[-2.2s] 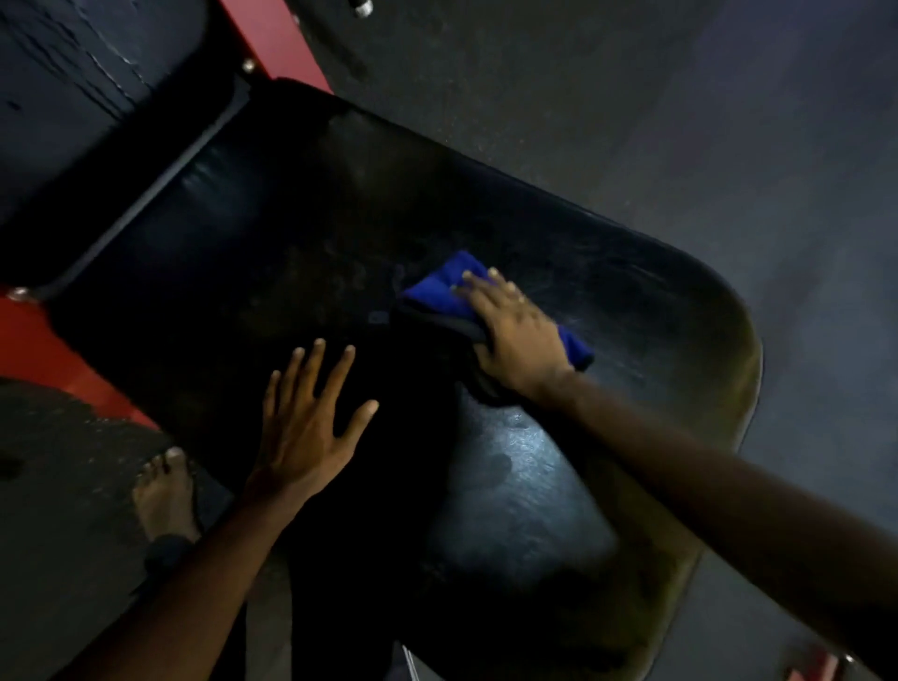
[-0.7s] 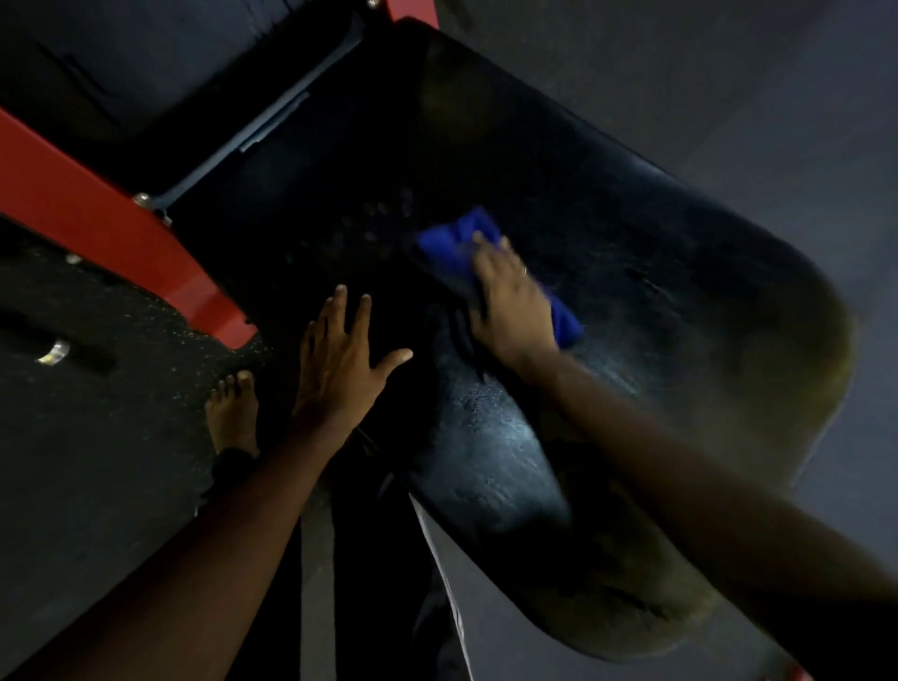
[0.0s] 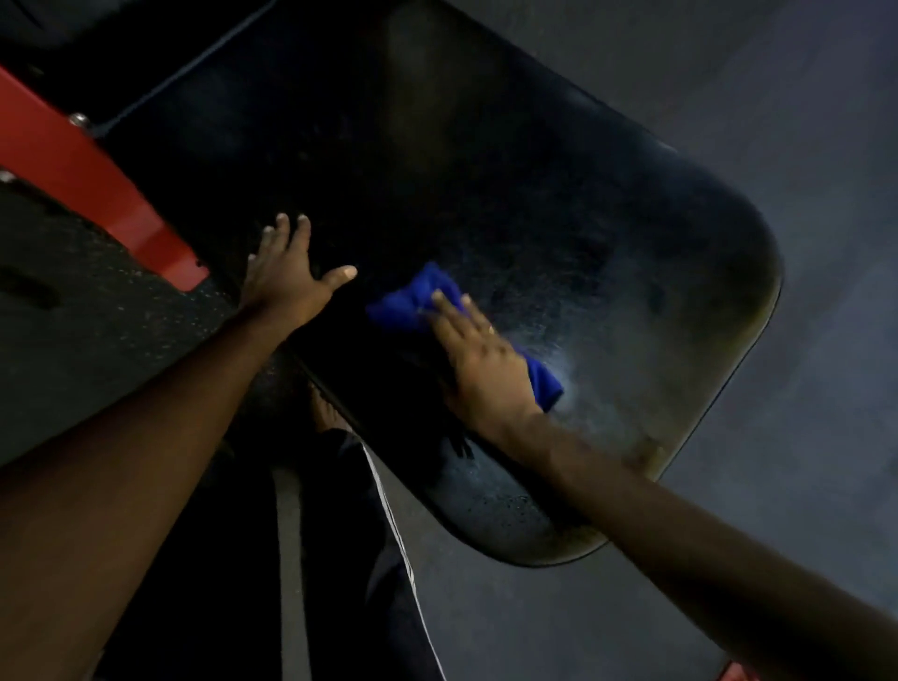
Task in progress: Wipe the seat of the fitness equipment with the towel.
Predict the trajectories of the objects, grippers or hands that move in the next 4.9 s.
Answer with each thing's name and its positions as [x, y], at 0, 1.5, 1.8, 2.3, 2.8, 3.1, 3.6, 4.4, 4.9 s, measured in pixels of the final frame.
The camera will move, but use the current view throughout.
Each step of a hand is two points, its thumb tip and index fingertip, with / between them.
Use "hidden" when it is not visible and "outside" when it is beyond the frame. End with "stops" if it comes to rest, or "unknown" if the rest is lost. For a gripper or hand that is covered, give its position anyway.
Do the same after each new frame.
blue and dark grey towel: [442, 330] [625, 203] [523, 266] [564, 243] [703, 174] [605, 169] [573, 134] [440, 193] [444, 155]
left hand: [347, 265]/[295, 215] [455, 296]/[418, 228] [453, 296]/[419, 227] [454, 296]/[419, 227] [455, 295]/[417, 225] [455, 296]/[419, 225] [452, 295]/[415, 224] [453, 297]/[417, 225] [374, 299]/[308, 229]
right hand: [440, 369]/[428, 311] [616, 238]/[630, 181] [531, 310]/[523, 248] [557, 288]/[555, 230] [688, 210]/[720, 164] [578, 222]/[595, 169] [554, 174]/[574, 122] [451, 240]/[443, 179] [438, 215]/[437, 161]

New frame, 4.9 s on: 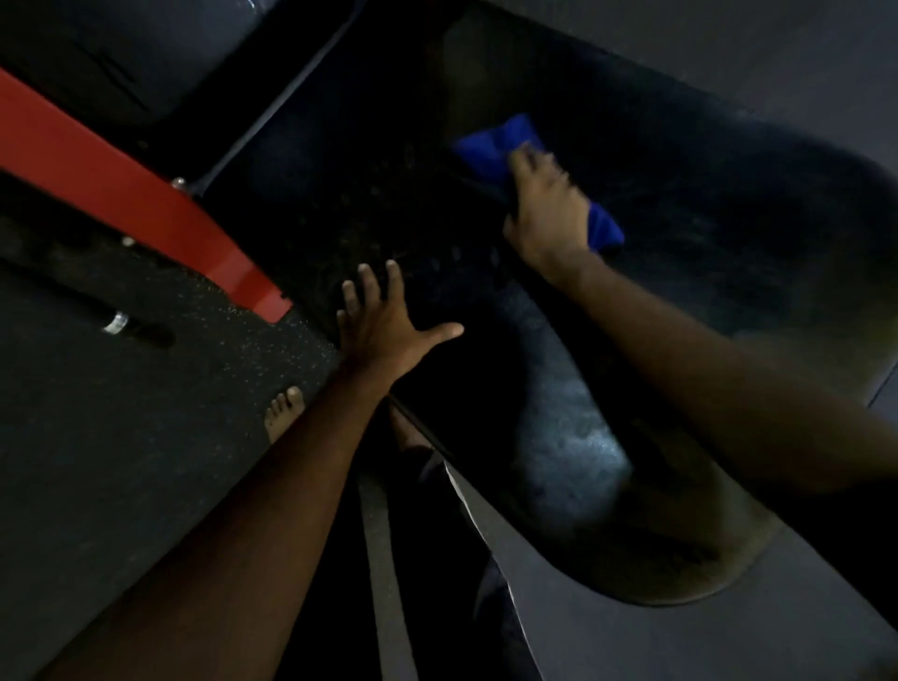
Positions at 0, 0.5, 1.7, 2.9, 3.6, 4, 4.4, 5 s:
blue and dark grey towel: [516, 171] [494, 201] [446, 272] [327, 256] [423, 403] [327, 257] [311, 230] [263, 169]
left hand: [456, 327]/[386, 262] [422, 351]/[362, 272] [389, 353]/[342, 256] [310, 318]/[312, 297] [338, 313]/[314, 264] [321, 304]/[320, 282] [333, 303]/[308, 268] [356, 302]/[293, 250]
right hand: [513, 234]/[509, 178] [488, 245]/[492, 187] [448, 310]/[436, 248] [348, 277]/[345, 253] [439, 399]/[403, 385] [353, 278]/[348, 255] [341, 252]/[328, 219] [293, 202]/[285, 166]

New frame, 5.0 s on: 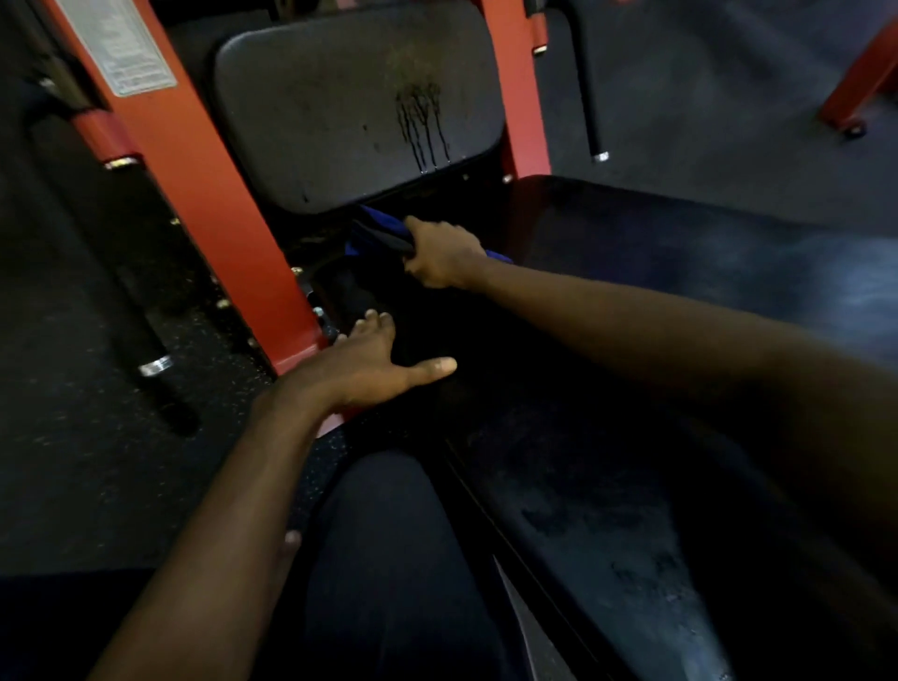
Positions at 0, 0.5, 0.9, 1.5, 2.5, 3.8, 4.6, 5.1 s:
blue and dark grey towel: [389, 236] [384, 231] [424, 251] [529, 200] [488, 213] [464, 184] [514, 234] [648, 210]
left hand: [450, 362]/[388, 309] [456, 354]/[403, 308] [454, 336]/[413, 284] [467, 306]/[414, 264] [492, 277]/[445, 248] [472, 272]/[441, 248] [478, 275]/[443, 251] [569, 294]/[540, 260]
right hand: [404, 271]/[407, 244] [410, 260]/[405, 232] [453, 281]/[445, 253] [540, 233]/[548, 202] [513, 240]/[511, 211] [490, 202]/[495, 179] [545, 255]/[551, 235] [669, 247]/[675, 204]

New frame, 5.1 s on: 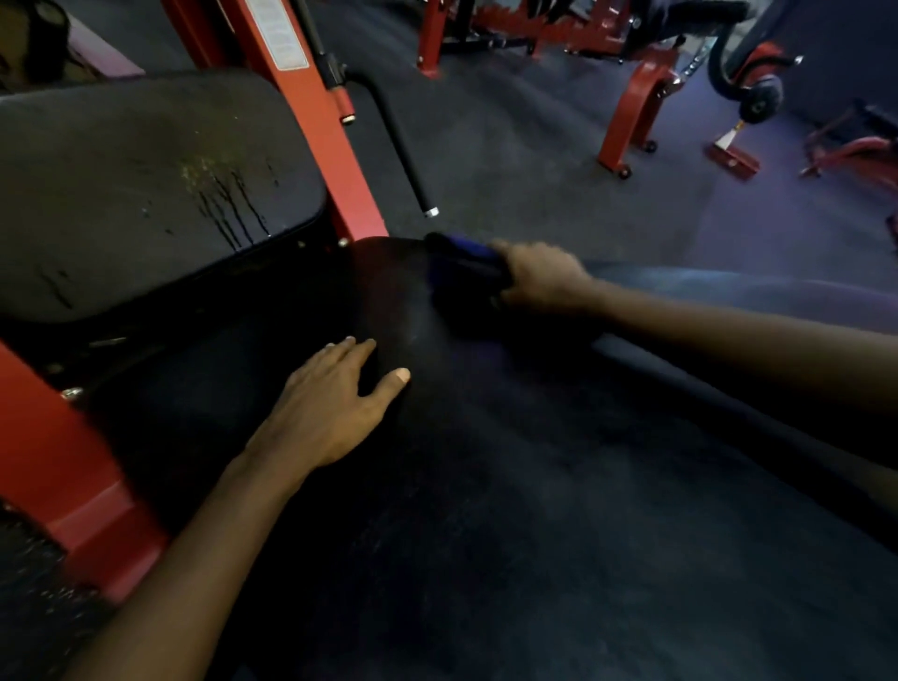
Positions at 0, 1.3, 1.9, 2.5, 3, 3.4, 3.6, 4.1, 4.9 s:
blue and dark grey towel: [469, 267] [468, 302] [392, 357] [237, 352] [188, 347] [225, 300] [135, 359] [160, 358] [230, 304]
left hand: [403, 370]/[372, 333] [400, 376]/[378, 343] [300, 399]/[293, 365] [241, 400]/[233, 385] [217, 398]/[204, 382] [185, 401]/[156, 372] [167, 407]/[162, 413] [173, 406]/[155, 403] [176, 400]/[144, 378]
right hand: [495, 300]/[491, 258] [498, 339]/[489, 305] [428, 383]/[423, 353] [275, 379]/[267, 344] [228, 371]/[219, 336] [250, 324]/[256, 294] [169, 382]/[165, 348] [212, 375]/[195, 343] [287, 314]/[277, 281]

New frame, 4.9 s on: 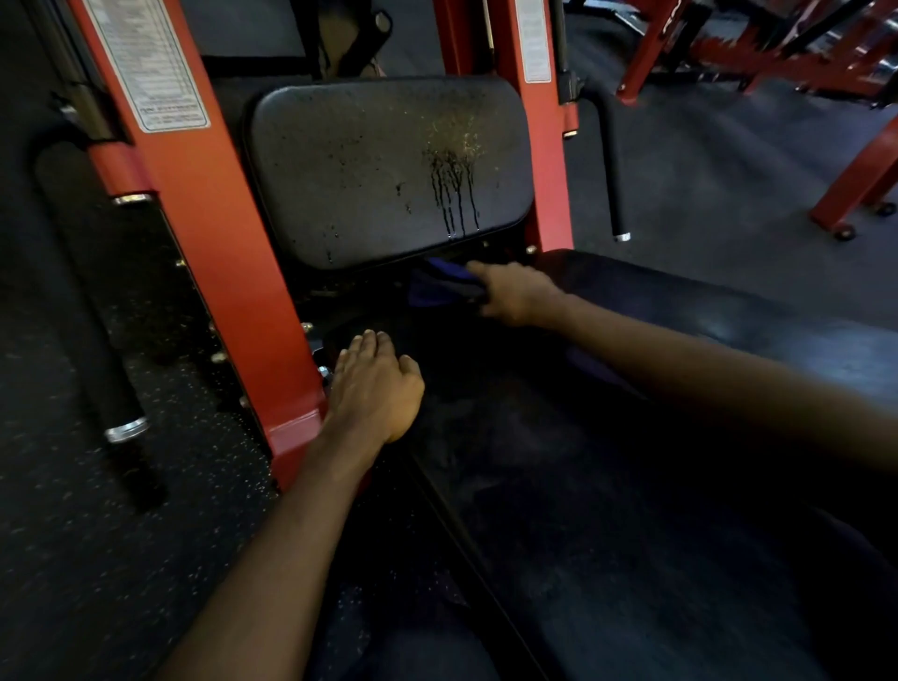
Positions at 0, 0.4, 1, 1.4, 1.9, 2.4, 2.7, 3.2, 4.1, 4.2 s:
blue and dark grey towel: [446, 284] [443, 269] [420, 341] [482, 293] [439, 302] [414, 300] [313, 321] [331, 321] [359, 397] [359, 402]
left hand: [401, 356]/[375, 330] [400, 356]/[375, 329] [404, 378]/[395, 369] [385, 362]/[386, 336] [418, 363]/[386, 334] [389, 361]/[367, 340] [374, 362]/[357, 346] [304, 376]/[340, 355] [352, 361]/[362, 368] [355, 359]/[359, 378]
right hand: [493, 304]/[490, 272] [458, 298]/[459, 271] [457, 377]/[449, 349] [496, 331]/[499, 304] [459, 326]/[462, 305] [437, 321]/[431, 291] [340, 336]/[332, 317] [369, 339]/[344, 325] [384, 396]/[358, 376] [389, 404]/[358, 384]

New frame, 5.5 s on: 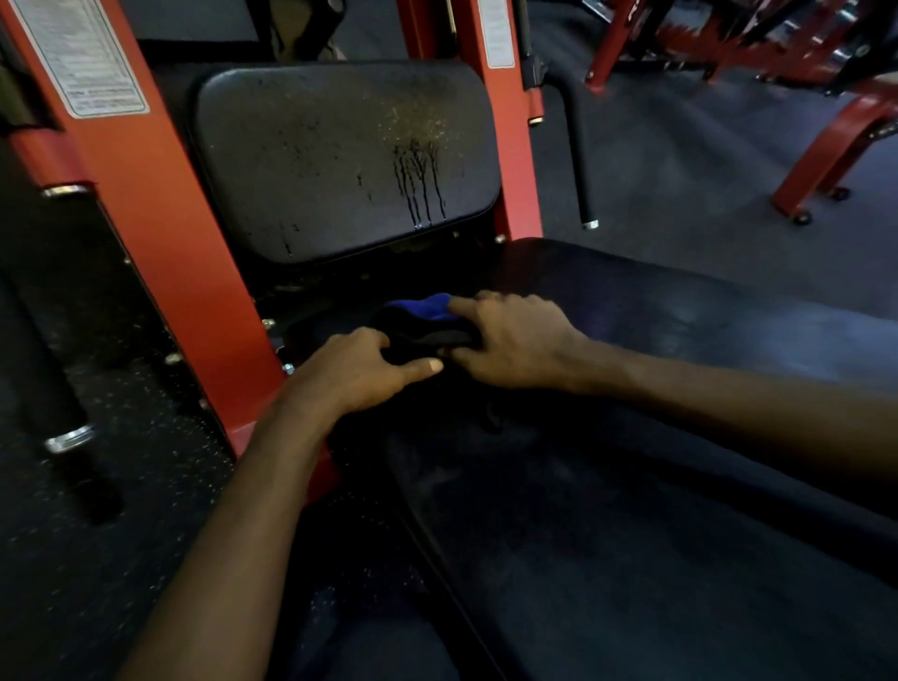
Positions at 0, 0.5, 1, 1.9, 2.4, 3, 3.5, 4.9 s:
blue and dark grey towel: [428, 322] [515, 236] [522, 237] [434, 279] [483, 239] [440, 256] [501, 232] [485, 253]
left hand: [441, 359]/[400, 348] [455, 373]/[399, 332] [465, 359]/[416, 328] [453, 360]/[420, 326] [424, 360]/[420, 308] [457, 347]/[416, 302] [427, 353]/[409, 295] [479, 350]/[465, 301]
right hand: [453, 349]/[444, 311] [526, 254]/[527, 231] [546, 246]/[537, 228] [444, 302]/[434, 268] [495, 256]/[495, 233] [452, 275]/[445, 252] [503, 253]/[500, 228] [496, 274]/[488, 242]

